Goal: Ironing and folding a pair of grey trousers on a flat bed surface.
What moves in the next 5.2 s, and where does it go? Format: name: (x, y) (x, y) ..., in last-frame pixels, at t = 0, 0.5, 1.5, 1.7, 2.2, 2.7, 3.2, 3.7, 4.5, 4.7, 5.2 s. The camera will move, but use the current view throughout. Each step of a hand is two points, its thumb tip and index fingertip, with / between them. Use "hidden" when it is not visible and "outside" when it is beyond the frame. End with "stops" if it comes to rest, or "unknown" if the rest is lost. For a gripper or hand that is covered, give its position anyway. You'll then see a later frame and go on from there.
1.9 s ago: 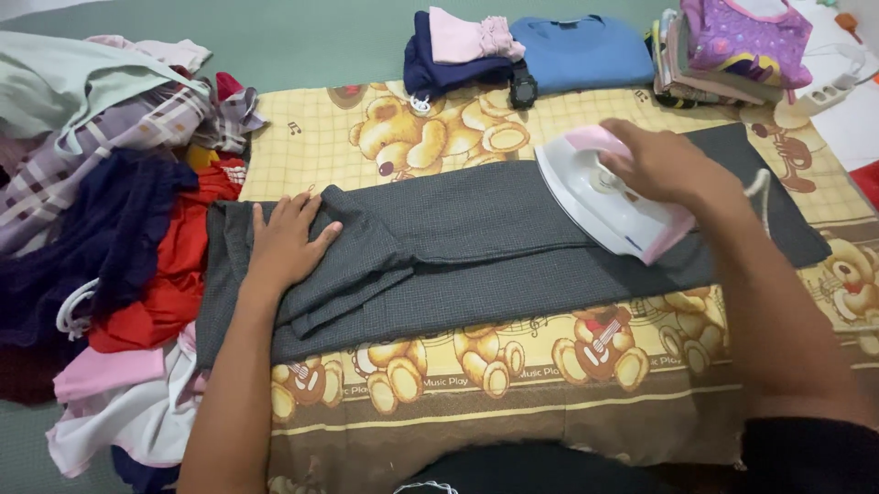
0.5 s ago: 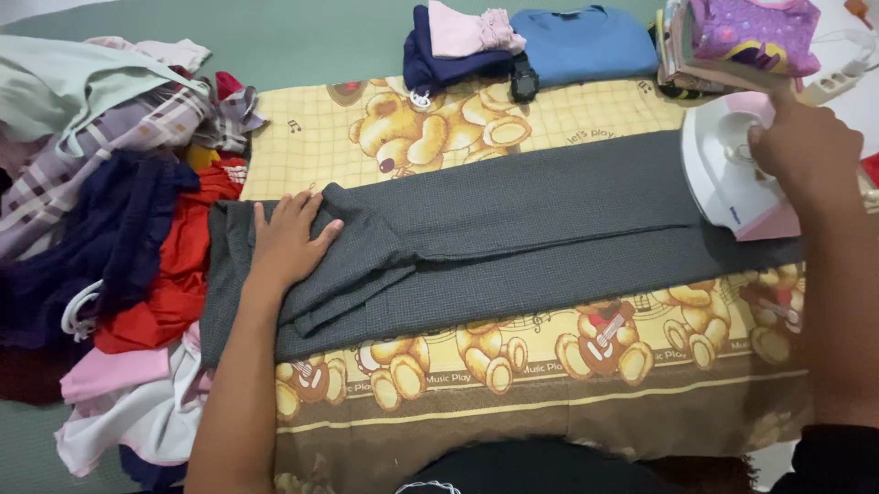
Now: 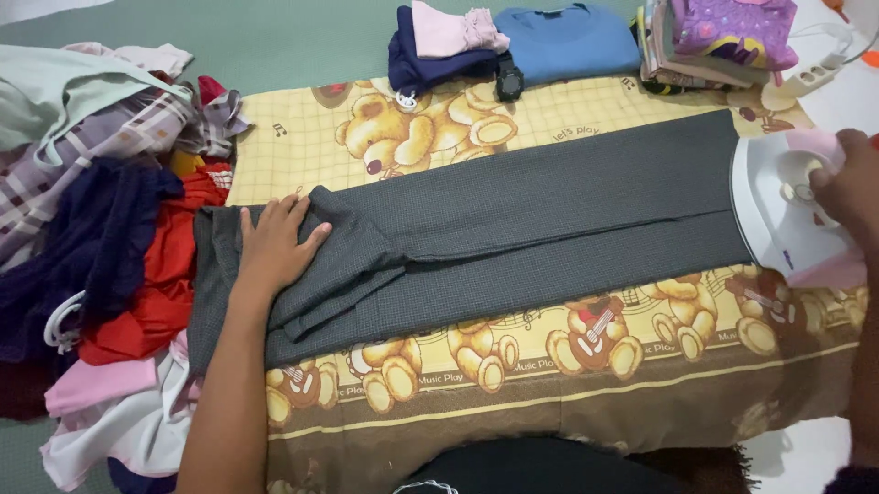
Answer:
pink and white iron: (797, 206) (823, 162) (782, 183) (762, 160) (777, 196) (760, 174) (754, 173) (766, 191) (764, 157) (791, 184) (795, 195)
right hand: (818, 175)/(832, 143) (832, 176)/(834, 92) (797, 154)/(815, 115) (778, 125)/(795, 94) (791, 168)/(809, 132) (775, 145)/(784, 111) (774, 143)/(788, 107) (783, 162)/(794, 124) (778, 128)/(794, 99) (802, 151)/(819, 116) (817, 167)/(830, 127)

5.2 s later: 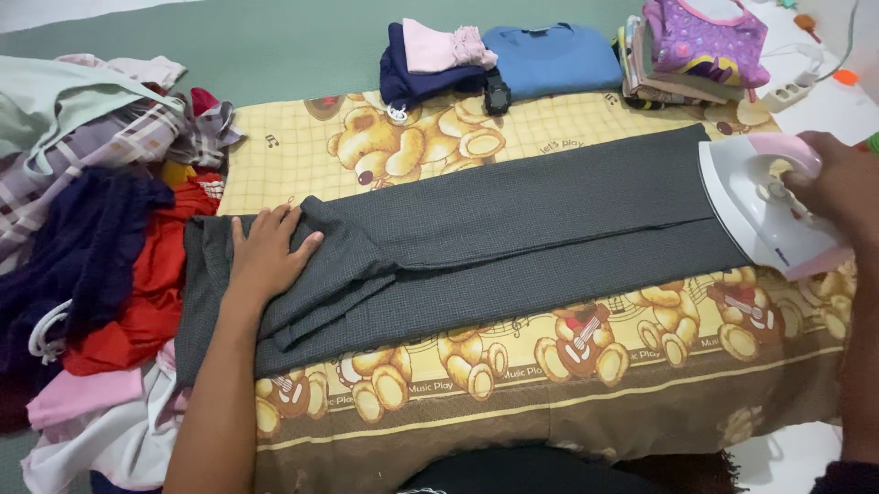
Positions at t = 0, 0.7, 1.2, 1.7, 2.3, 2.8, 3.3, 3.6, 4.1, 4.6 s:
pink and white iron: (769, 203) (734, 176) (598, 190) (624, 230) (584, 187) (612, 207) (549, 208) (484, 215) (482, 214) (645, 193)
grey trousers: (479, 255) (479, 255) (479, 255) (479, 255) (475, 253) (462, 258) (450, 263) stops
left hand: (318, 234)/(300, 209) (319, 233)/(300, 207) (319, 236)/(300, 209) (318, 236)/(299, 209) (292, 234)/(255, 220) (264, 327)/(248, 317) (312, 238)/(292, 211) (303, 233)/(283, 209) (295, 229)/(269, 210) (292, 229)/(267, 205)
right hand: (788, 177)/(799, 139) (736, 141)/(745, 115) (586, 163)/(599, 130) (625, 210)/(612, 172) (590, 166)/(579, 132) (626, 193)/(591, 158) (555, 200)/(516, 169) (467, 208)/(441, 180) (460, 203)/(442, 173) (636, 171)/(634, 142)

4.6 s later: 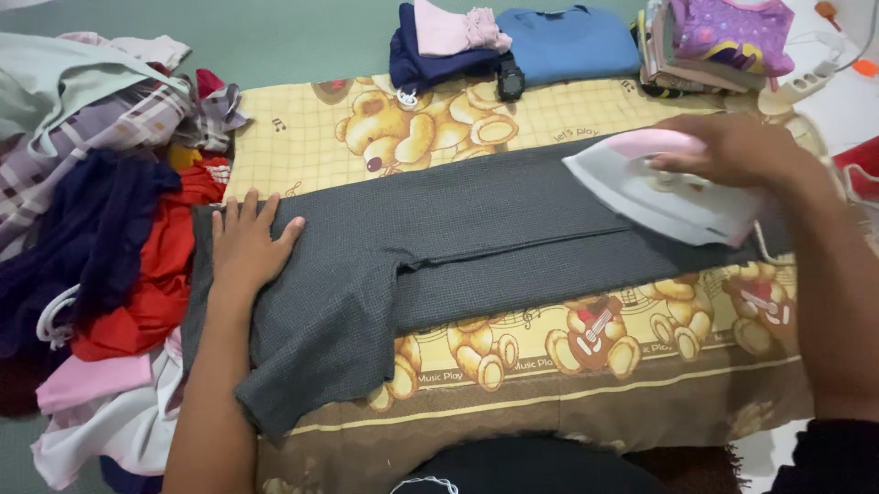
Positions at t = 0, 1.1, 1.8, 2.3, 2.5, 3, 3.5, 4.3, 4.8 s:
pink and white iron: (665, 189) (403, 210) (429, 202) (445, 216) (438, 202) (510, 241) (515, 223) (708, 196) (763, 171)
right hand: (656, 166)/(655, 136) (374, 194)/(381, 165) (397, 179)/(410, 158) (417, 186)/(421, 158) (417, 171)/(401, 144) (497, 211)/(473, 175) (502, 191)/(480, 156) (715, 152)/(712, 118) (782, 131)/(784, 97)

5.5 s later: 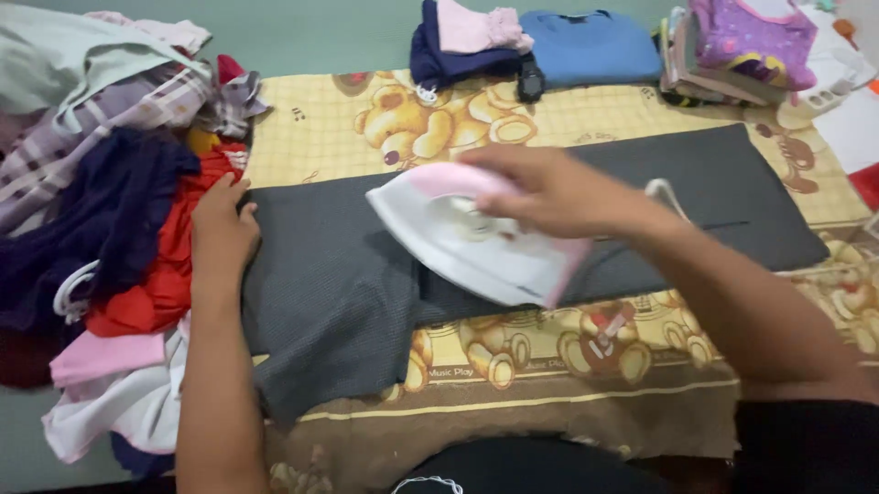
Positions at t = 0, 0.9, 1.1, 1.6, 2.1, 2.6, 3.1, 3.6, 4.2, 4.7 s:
pink and white iron: (478, 233) (470, 209) (564, 215) (743, 179) (755, 220) (734, 173) (768, 204) (649, 223) (468, 237) (611, 217)
right hand: (486, 208)/(457, 164) (459, 176)/(446, 146) (562, 183)/(552, 145) (759, 138)/(769, 117) (766, 180)/(781, 154) (743, 134)/(757, 113) (785, 169)/(803, 143) (678, 206)/(662, 143) (457, 211)/(447, 166) (611, 198)/(601, 153)

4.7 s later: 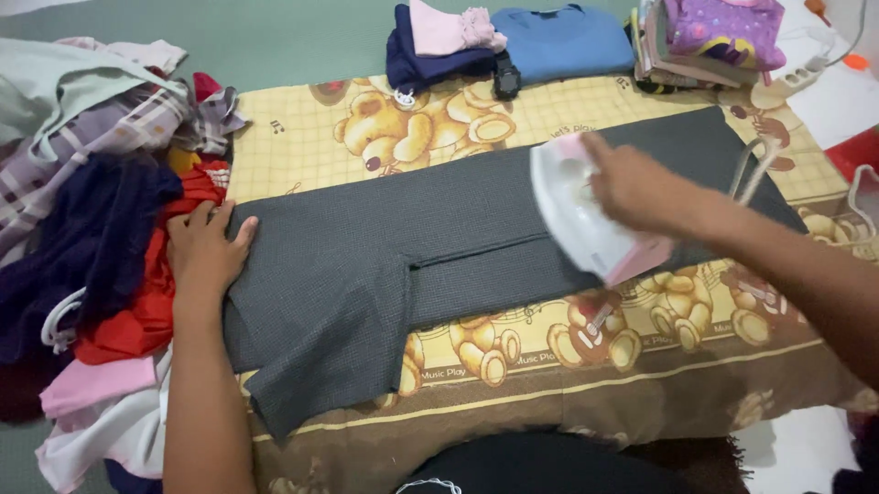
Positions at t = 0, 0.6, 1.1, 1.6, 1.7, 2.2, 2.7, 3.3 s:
pink and white iron: (593, 209) (729, 147) (760, 207) (730, 145) (749, 155) (832, 160) (517, 232) (484, 257)
right hand: (592, 190)/(579, 146) (743, 114)/(746, 77) (777, 178)/(771, 128) (745, 110)/(746, 69) (767, 123)/(766, 76) (852, 132)/(867, 79) (508, 204)/(487, 168) (481, 235)/(455, 194)

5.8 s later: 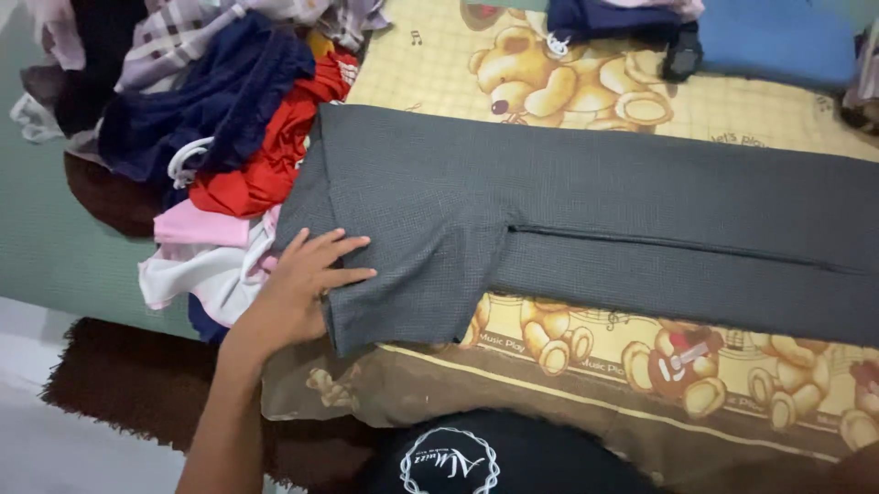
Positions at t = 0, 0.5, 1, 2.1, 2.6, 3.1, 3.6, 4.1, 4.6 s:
pink and white iron: hidden hidden outside outside outside outside outside (551, 227) (518, 242)
grey trousers: (584, 231) (584, 231) (655, 247) (631, 241) stops
left hand: (338, 314)/(375, 278) (354, 290)/(402, 275) (359, 310)/(392, 300) (382, 212)/(368, 144) (475, 199)/(472, 160) (489, 200)/(488, 149) (467, 188)/(471, 145) (382, 179)/(393, 155) (368, 179)/(387, 160)

